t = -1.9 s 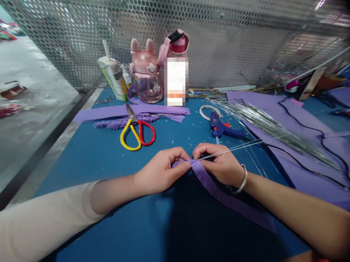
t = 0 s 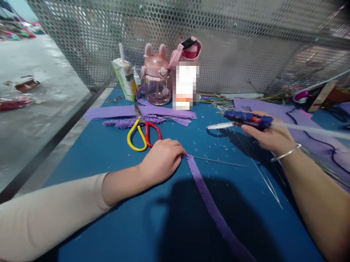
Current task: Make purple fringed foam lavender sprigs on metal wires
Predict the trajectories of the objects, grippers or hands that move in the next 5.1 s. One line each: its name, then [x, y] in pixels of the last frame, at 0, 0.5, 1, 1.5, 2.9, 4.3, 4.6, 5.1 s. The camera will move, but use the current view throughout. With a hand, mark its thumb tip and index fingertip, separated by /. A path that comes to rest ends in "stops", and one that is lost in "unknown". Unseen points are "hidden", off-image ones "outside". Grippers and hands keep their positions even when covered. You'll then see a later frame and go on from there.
purple fringed foam strip on metal wire: [192, 162] [191, 161] [192, 162] [192, 163] [191, 160] [201, 171] [202, 174] [197, 165]
blue hot glue gun: [250, 119] [234, 142] [222, 148] [222, 152] [230, 130] [227, 134] stops
white ring: [220, 126] [222, 136] stops
left hand: [181, 155]/[187, 158] [181, 154]/[188, 157] [181, 154]/[188, 157] [181, 154]/[188, 157] [181, 157]/[190, 147] [196, 166]/[197, 173] [197, 171]/[197, 176] [192, 156]/[194, 174]
right hand: [242, 126]/[245, 120] [237, 148]/[231, 148] [222, 155]/[218, 145] [222, 158]/[219, 147] [238, 136]/[230, 124] [200, 167]/[200, 166] [201, 170]/[203, 171] [201, 166]/[201, 155]

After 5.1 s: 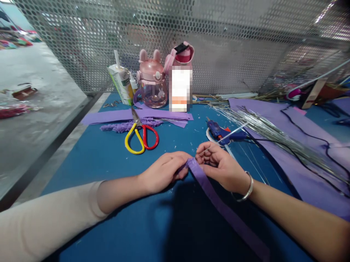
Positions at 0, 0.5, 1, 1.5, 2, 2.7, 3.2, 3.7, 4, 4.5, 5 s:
purple fringed foam strip on metal wire: [194, 166] [195, 168] [199, 170] [197, 168] [195, 165] [197, 167] [198, 172] [196, 176] [194, 169] [193, 166] [194, 158]
left hand: [188, 157]/[190, 175] [188, 162]/[187, 175] [194, 166]/[195, 172] [189, 165]/[194, 163] [190, 159]/[195, 167] [193, 164]/[194, 167] [192, 169]/[194, 170] [188, 170]/[196, 157] [191, 163]/[194, 152] [188, 164]/[194, 147] [179, 141]/[179, 142]
right hand: [197, 166]/[197, 156] [195, 167]/[195, 162] [195, 170]/[198, 165] [195, 166]/[195, 156] [198, 163]/[196, 160] [197, 164]/[196, 163] [196, 169]/[197, 167] [197, 171]/[196, 171] [198, 168]/[197, 159] [196, 160]/[198, 162] [196, 151]/[199, 154]

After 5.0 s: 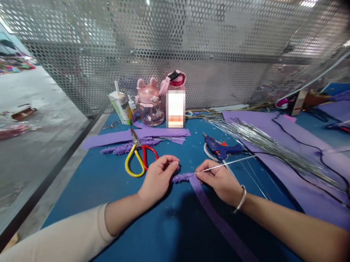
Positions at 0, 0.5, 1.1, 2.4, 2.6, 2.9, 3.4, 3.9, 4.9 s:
purple fringed foam strip on metal wire: [194, 179] [190, 183] [187, 203] [194, 187] [190, 181] [190, 177] [186, 189] [191, 192] [193, 192]
left hand: [178, 162]/[178, 162] [178, 163]/[178, 158] [178, 162]/[180, 162] [187, 179]/[191, 176] [186, 173]/[190, 172] [180, 163]/[185, 161] [172, 178]/[183, 177] [183, 187]/[193, 183] [182, 181]/[187, 179]
right hand: [195, 173]/[199, 174] [194, 179]/[196, 181] [204, 194]/[190, 195] [223, 215]/[219, 221] [242, 250]/outside [229, 233]/[229, 246] [229, 195]/[221, 190] [232, 155]/[223, 144] [223, 148]/[222, 136]

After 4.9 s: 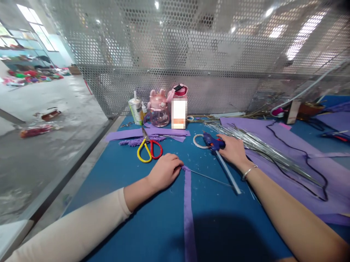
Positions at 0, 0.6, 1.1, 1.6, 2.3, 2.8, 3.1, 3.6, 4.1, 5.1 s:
purple fringed foam strip on metal wire: [188, 173] [184, 168] [185, 169] [185, 169] [185, 168] [185, 169] [185, 167] [184, 170] [182, 166] [188, 173]
blue hot glue gun: [214, 143] [215, 149] [207, 158] [207, 159] [205, 159] [207, 161] [218, 147] [209, 142] stops
left hand: [180, 166]/[184, 165] [177, 161]/[180, 161] [180, 165]/[186, 164] [180, 164]/[186, 164] [180, 164]/[186, 164] [180, 165]/[186, 164] [180, 163]/[185, 161] [179, 163]/[183, 164] [174, 160]/[182, 156] [186, 168]/[183, 177]
right hand: [217, 145]/[216, 136] [219, 153]/[217, 155] [210, 163]/[206, 160] [210, 164]/[209, 162] [207, 165]/[219, 171] [209, 166]/[217, 170] [220, 154]/[214, 150] [215, 147]/[209, 138] [202, 171]/[196, 164] [191, 171]/[186, 170]

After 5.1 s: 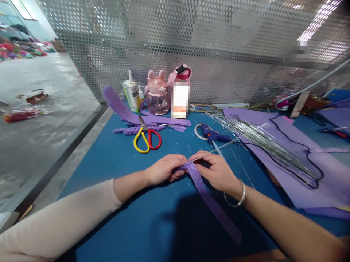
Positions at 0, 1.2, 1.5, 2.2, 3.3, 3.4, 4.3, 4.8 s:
left hand: [188, 161]/[184, 170] [185, 154]/[185, 168] [188, 158]/[190, 162] [187, 162]/[188, 161] [188, 166]/[189, 171] [188, 157]/[190, 164] [187, 162]/[187, 165] [187, 169]/[189, 168]
right hand: [193, 164]/[188, 164] [197, 165]/[193, 165] [194, 167]/[190, 165] [194, 165]/[192, 164] [195, 161]/[195, 165] [198, 157]/[197, 161] [193, 163]/[192, 162] [195, 165]/[194, 165]

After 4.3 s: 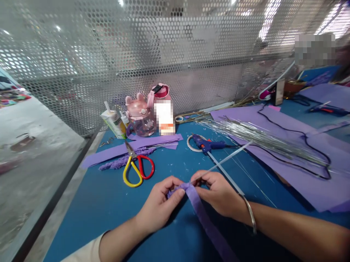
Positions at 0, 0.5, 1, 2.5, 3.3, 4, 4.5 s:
purple fringed foam strip on metal wire: [190, 190] [193, 196] [187, 183] [186, 196] [183, 187] [183, 201] [183, 195]
left hand: [185, 190]/[186, 192] [186, 198]/[189, 196] [179, 186]/[181, 179] [182, 192]/[186, 190] [173, 177]/[176, 171] [171, 196]/[187, 187] [169, 178]/[174, 177]
right hand: [192, 189]/[190, 189] [194, 190]/[193, 193] [207, 186]/[198, 190] [188, 200]/[189, 204] [195, 227]/[188, 231] [235, 137]/[234, 139] [220, 134]/[222, 145]

